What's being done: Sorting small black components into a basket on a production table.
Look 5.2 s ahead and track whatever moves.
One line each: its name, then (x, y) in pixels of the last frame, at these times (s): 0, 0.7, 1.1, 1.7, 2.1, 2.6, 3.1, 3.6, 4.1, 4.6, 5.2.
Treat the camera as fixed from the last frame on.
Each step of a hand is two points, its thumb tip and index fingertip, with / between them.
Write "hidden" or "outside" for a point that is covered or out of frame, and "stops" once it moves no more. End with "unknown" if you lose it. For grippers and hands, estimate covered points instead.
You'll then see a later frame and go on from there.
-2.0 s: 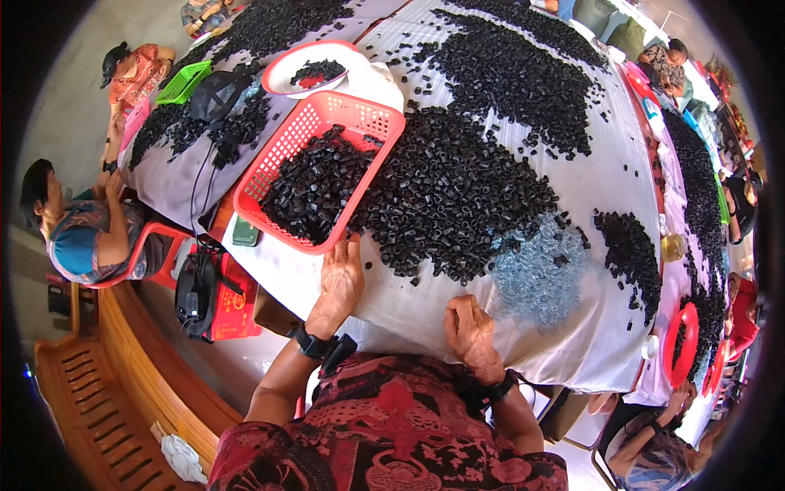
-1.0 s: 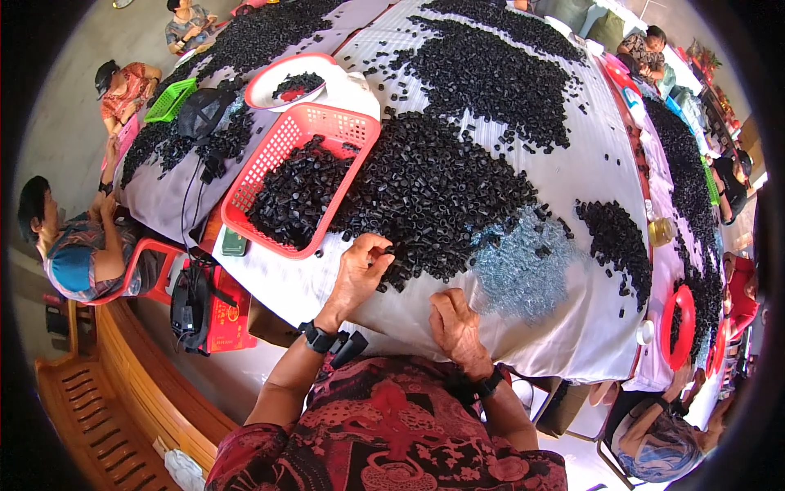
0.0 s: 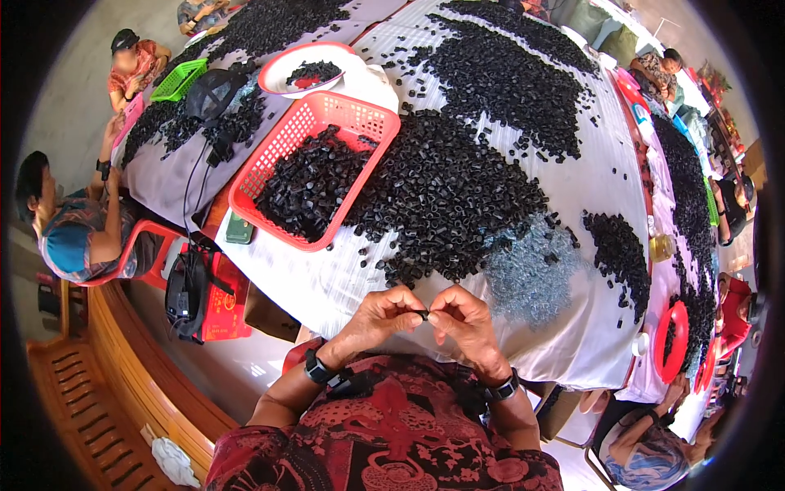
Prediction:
small black plastic component: (423, 314) (416, 326) (417, 324) (417, 333) (400, 341) (396, 331) (383, 304) (400, 299) (403, 302) stops
left hand: (420, 318)/(422, 312) (414, 327)/(418, 326) (413, 323)/(418, 322) (412, 331)/(417, 330) (394, 339)/(401, 337) (390, 330)/(398, 330) (372, 301)/(385, 301) (395, 302)/(397, 297) (400, 306)/(400, 301) (402, 311)/(404, 307) (403, 311)/(402, 309)
right hand: (430, 315)/(435, 311) (421, 326)/(428, 325) (426, 323)/(427, 321) (422, 329)/(428, 332) (395, 269)/(398, 267) (376, 253)/(373, 246) (408, 274)/(404, 269) (416, 297)/(413, 289) (412, 300)/(410, 293) (420, 310)/(414, 301) (414, 309)/(411, 299)

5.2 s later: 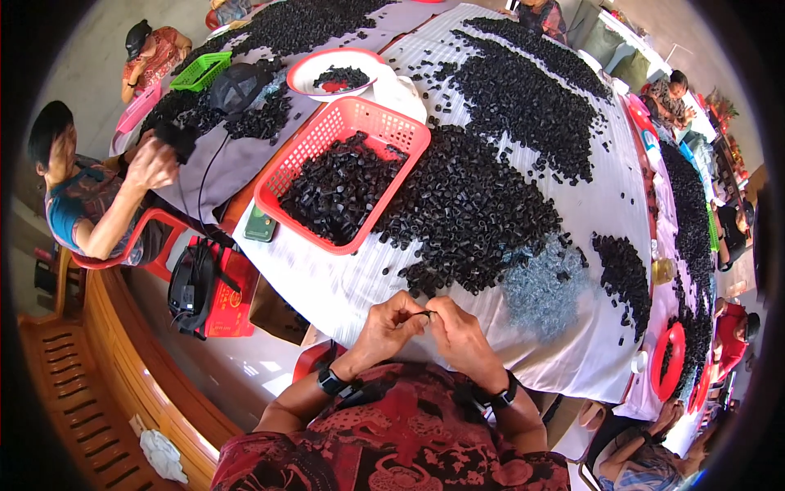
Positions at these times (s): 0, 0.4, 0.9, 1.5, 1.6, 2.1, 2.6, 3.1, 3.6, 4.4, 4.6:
small black plastic component: (426, 313) (418, 313) hidden hidden hidden (410, 317) (379, 273) hidden hidden hidden hidden
left hand: (422, 319)/(421, 317) (422, 318)/(417, 317) (412, 313)/(409, 318) (410, 314)/(406, 317) (412, 315)/(408, 318) (411, 303)/(407, 305) (372, 273)/(370, 281) (327, 205)/(324, 192) (356, 277)/(356, 273) (356, 265)/(357, 254) (385, 276)/(387, 268)
right hand: (435, 317)/(433, 307) (429, 322)/(426, 310) (412, 322)/(417, 312) (411, 320)/(416, 311) (412, 320)/(416, 310) (430, 320)/(435, 303) (492, 295)/(492, 283) (516, 306)/(518, 305) (464, 305)/(467, 298) (507, 339)/(514, 334) (513, 327)/(517, 325)

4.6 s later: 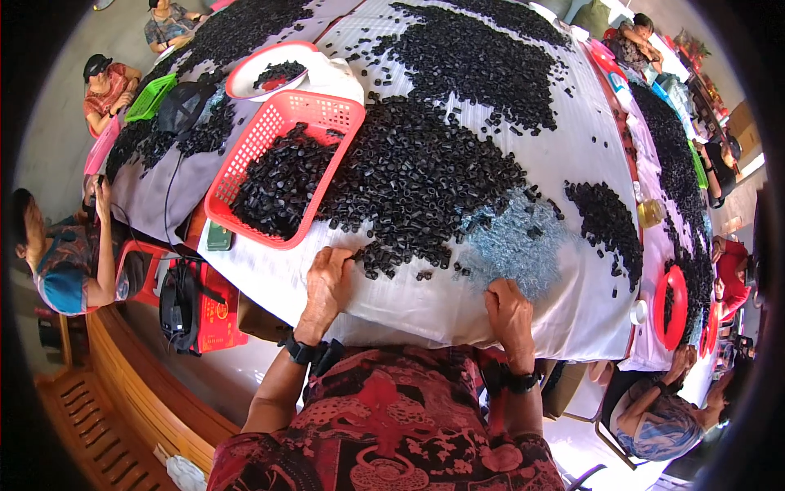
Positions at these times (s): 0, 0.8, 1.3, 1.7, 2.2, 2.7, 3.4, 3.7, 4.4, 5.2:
small black plastic component: hidden hidden hidden hidden hidden hidden (407, 267) (401, 284) (402, 336) (390, 340)
left hand: (346, 262)/(346, 253) (349, 264)/(350, 258) (387, 266)/(393, 254) (367, 242)/(371, 235) (392, 247)/(399, 240) (424, 251)/(426, 244) (398, 266)/(404, 263) (399, 288)/(402, 281) (398, 337)/(403, 334) (384, 340)/(389, 336)
right hand: (490, 294)/(494, 291) (478, 302)/(476, 300) (453, 307)/(448, 293) (459, 303)/(459, 289) (456, 301)/(456, 290) (456, 299)/(457, 292) (463, 296)/(464, 289) (429, 288)/(432, 276) (405, 336)/(415, 329) (426, 277)/(424, 271)

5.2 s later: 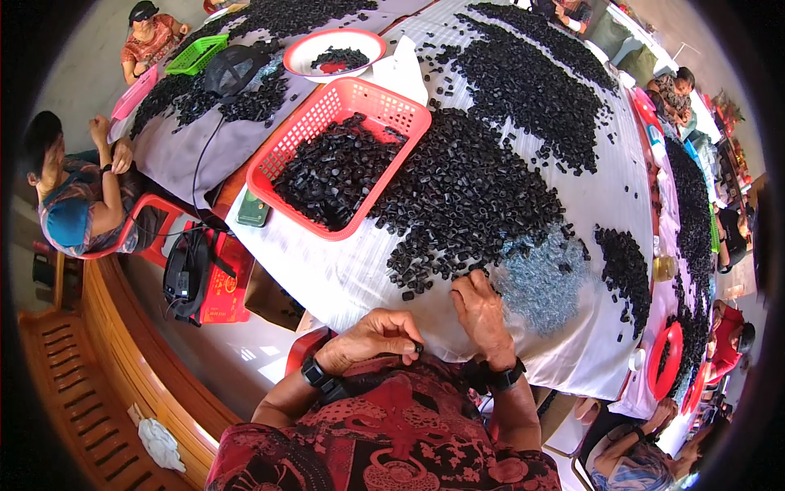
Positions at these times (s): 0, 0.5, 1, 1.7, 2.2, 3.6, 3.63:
small black plastic component: (418, 349) (419, 309) (430, 312) (416, 307) hidden hidden hidden
left hand: (414, 347)/(418, 344) (412, 309)/(418, 306) (424, 313)/(427, 309) (421, 314)/(420, 318) (424, 308)/(421, 313) (414, 230)/(417, 222) (414, 230)/(417, 221)
right hand: (457, 292)/(457, 286) (449, 307)/(444, 299) (439, 315)/(439, 306) (419, 321)/(427, 303) (419, 316)/(426, 296) (480, 312)/(478, 298) (480, 311)/(479, 298)

